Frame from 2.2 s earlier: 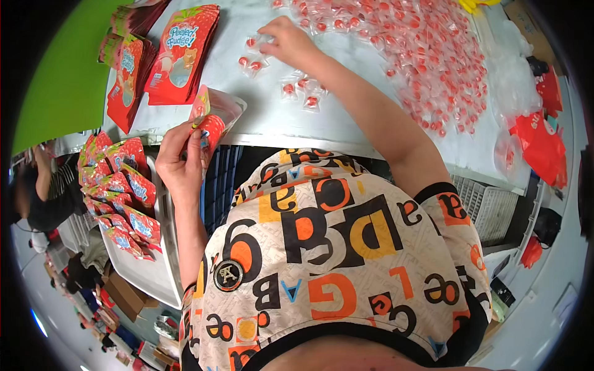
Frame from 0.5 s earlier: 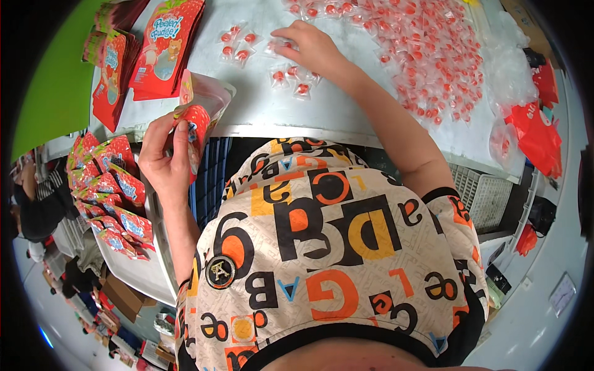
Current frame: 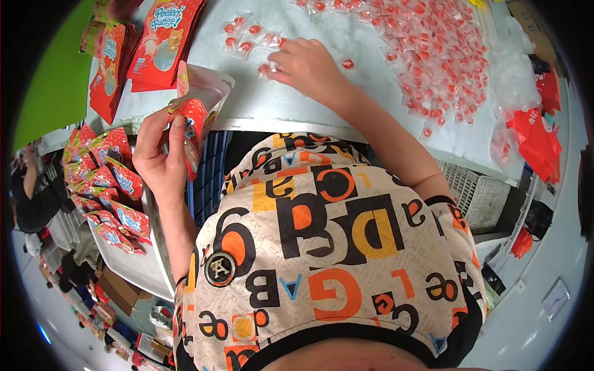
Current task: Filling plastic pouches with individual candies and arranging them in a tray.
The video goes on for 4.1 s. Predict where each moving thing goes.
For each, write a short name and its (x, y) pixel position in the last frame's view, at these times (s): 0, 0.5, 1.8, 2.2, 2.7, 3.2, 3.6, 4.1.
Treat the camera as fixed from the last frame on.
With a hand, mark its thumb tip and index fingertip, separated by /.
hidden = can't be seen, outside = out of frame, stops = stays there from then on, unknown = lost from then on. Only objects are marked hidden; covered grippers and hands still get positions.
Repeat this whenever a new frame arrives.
red Peeled Fudge pouch: (197, 109) (193, 108) (177, 120) (186, 112) (181, 117) (183, 113) (180, 114) (178, 118)
left hand: (178, 120)/(173, 112) (175, 120)/(171, 110) (163, 131)/(158, 122) (169, 124)/(166, 113) (165, 129)/(161, 118) (167, 126)/(161, 118) (165, 127)/(159, 119) (164, 131)/(158, 121)
right hand: (275, 72)/(276, 60) (333, 71)/(324, 62) (280, 68)/(278, 36) (322, 67)/(315, 49) (329, 52)/(320, 38) (324, 81)/(319, 62) (365, 70)/(362, 56) (378, 50)/(372, 34)

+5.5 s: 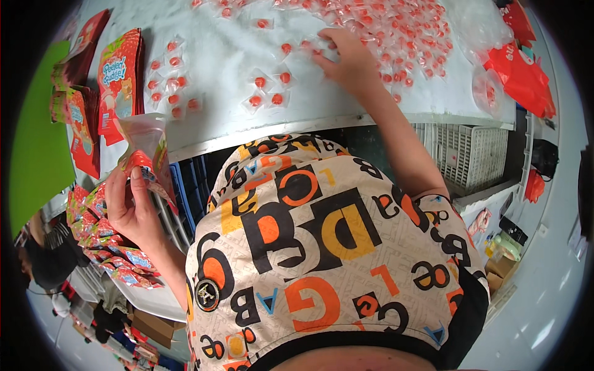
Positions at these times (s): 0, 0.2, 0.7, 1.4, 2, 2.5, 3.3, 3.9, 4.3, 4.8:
red Peeled Fudge pouch: (146, 154) (146, 153) (143, 162) (144, 158) (152, 150) (172, 134) (176, 121) (123, 164) (125, 173) (124, 174)
handful of wrapped red candies: (269, 90) (269, 90) (269, 90) (266, 92) (245, 88) (188, 97) hidden hidden hidden hidden
handful of wrapped red candies: (171, 81) (171, 81) (171, 81) (171, 81) (171, 81) (171, 81) (171, 81) (171, 81) (164, 92) (164, 100)
left hand: (136, 170)/(129, 162) (135, 168)/(130, 161) (135, 176)/(128, 169) (135, 174)/(126, 169) (143, 167)/(136, 160) (166, 142)/(156, 129) (169, 128)/(159, 116) (123, 184)/(115, 180) (129, 192)/(120, 188) (128, 194)/(118, 190)
right hand: (319, 56)/(321, 43) (341, 73)/(343, 65) (297, 65)/(293, 48) (266, 111)/(251, 67) (243, 94)/(238, 90) (185, 114)/(179, 103) (139, 69)/(133, 76) (246, 125)/(216, 107) (184, 113)/(151, 83) (174, 110)/(158, 99)

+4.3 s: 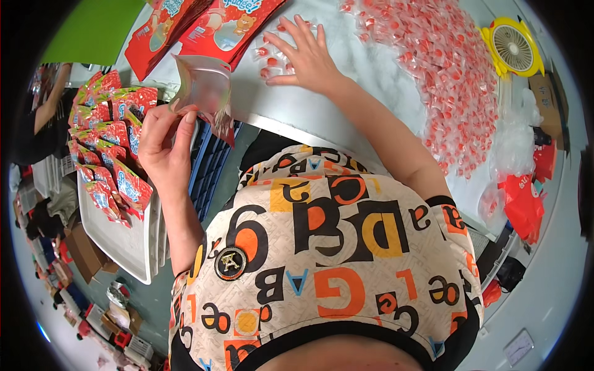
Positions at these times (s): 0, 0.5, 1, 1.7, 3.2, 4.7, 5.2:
red Peeled Fudge pouch: (204, 95) (200, 94) (209, 92) (267, 73) (248, 63) (314, 101) (331, 101)
handful of wrapped red candies: (278, 56) (269, 61) (278, 56) (297, 46) hidden hidden hidden
left hand: (192, 115)/(188, 104) (188, 116)/(183, 104) (197, 112)/(190, 103) (255, 76)/(253, 62) (228, 77)/(225, 67) (304, 69)/(310, 63) (314, 79)/(322, 73)
right hand: (270, 84)/(267, 38) (262, 75)/(258, 55) (270, 61)/(266, 52) (290, 60)/(285, 39) (287, 91)/(284, 64) (344, 114)/(341, 106) (341, 144)/(356, 121)

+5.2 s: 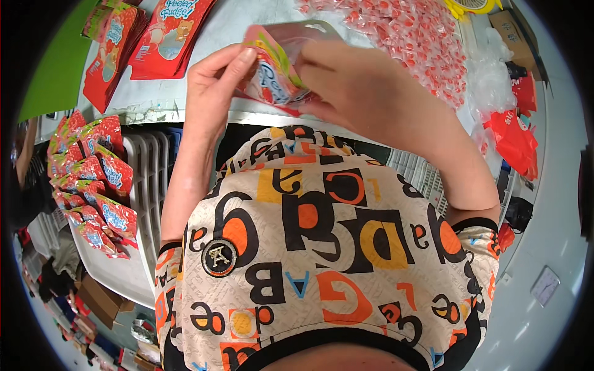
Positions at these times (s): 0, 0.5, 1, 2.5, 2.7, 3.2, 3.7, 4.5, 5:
red Peeled Fudge pouch: (277, 72) (289, 96) (294, 86) (304, 99) (299, 96) (285, 87) (238, 65) (102, 240) (104, 228)
left hand: (255, 56)/(263, 49) (275, 69)/(282, 60) (264, 65)/(272, 54) (281, 70)/(289, 62) (262, 61)/(278, 64) (234, 81)/(241, 71) (261, 116)/(222, 66) (122, 232)/(102, 240) (115, 233)/(105, 238)
right hand: (297, 111)/(307, 84) (311, 128)/(322, 115) (322, 133)/(323, 115) (319, 82)/(325, 75) (320, 82)/(323, 76) (319, 39)/(312, 35) (258, 35)/(249, 33) (224, 104)/(215, 103) (222, 17)/(206, 9)

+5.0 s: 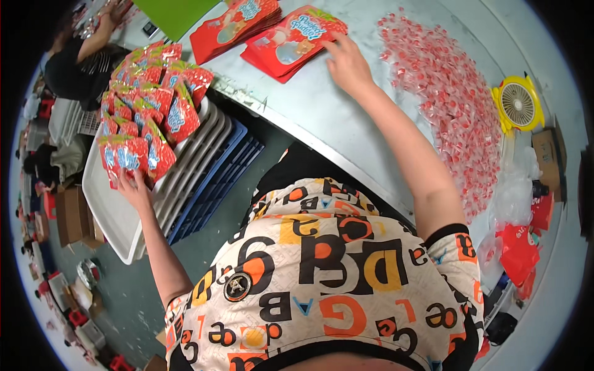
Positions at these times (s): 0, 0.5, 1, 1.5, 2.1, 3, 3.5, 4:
red Peeled Fudge pouch: (297, 39) (311, 58) (341, 121) (348, 128) (336, 131) (334, 133) (360, 110) (360, 143)
left hand: (135, 170)/(122, 167) (250, 118)/(261, 112) (310, 124)/(311, 113) (335, 127)/(330, 126) (359, 136)/(346, 141) (374, 157)/(367, 159) (372, 154)/(365, 154) (363, 166)/(382, 140)
right hand: (333, 58)/(325, 43) (339, 77)/(333, 68) (388, 135)/(385, 132) (371, 144)/(367, 146) (370, 141)/(375, 137) (364, 150)/(354, 144) (351, 146)/(353, 128) (371, 134)/(354, 125)

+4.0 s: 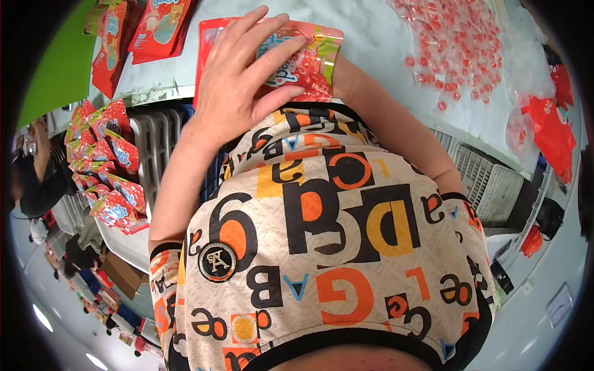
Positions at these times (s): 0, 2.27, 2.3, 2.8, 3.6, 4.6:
red Peeled Fudge pouch: (277, 63) (207, 123) (206, 124) (204, 128) (231, 119) (230, 123)
small group of wrapped red candies: hidden (290, 26) (289, 26) (258, 19) stops
left hand: (299, 87)/(301, 43) (189, 126)/(184, 110) (188, 127)/(183, 112) (185, 136)/(181, 128) (208, 129)/(208, 118) (209, 134)/(210, 123)
right hand: (291, 42)/(266, 46) (308, 24)/(301, 14) (307, 23)/(300, 13) (298, 51)/(289, 35) (362, 19)/(363, 4) (325, 66)/(330, 22)

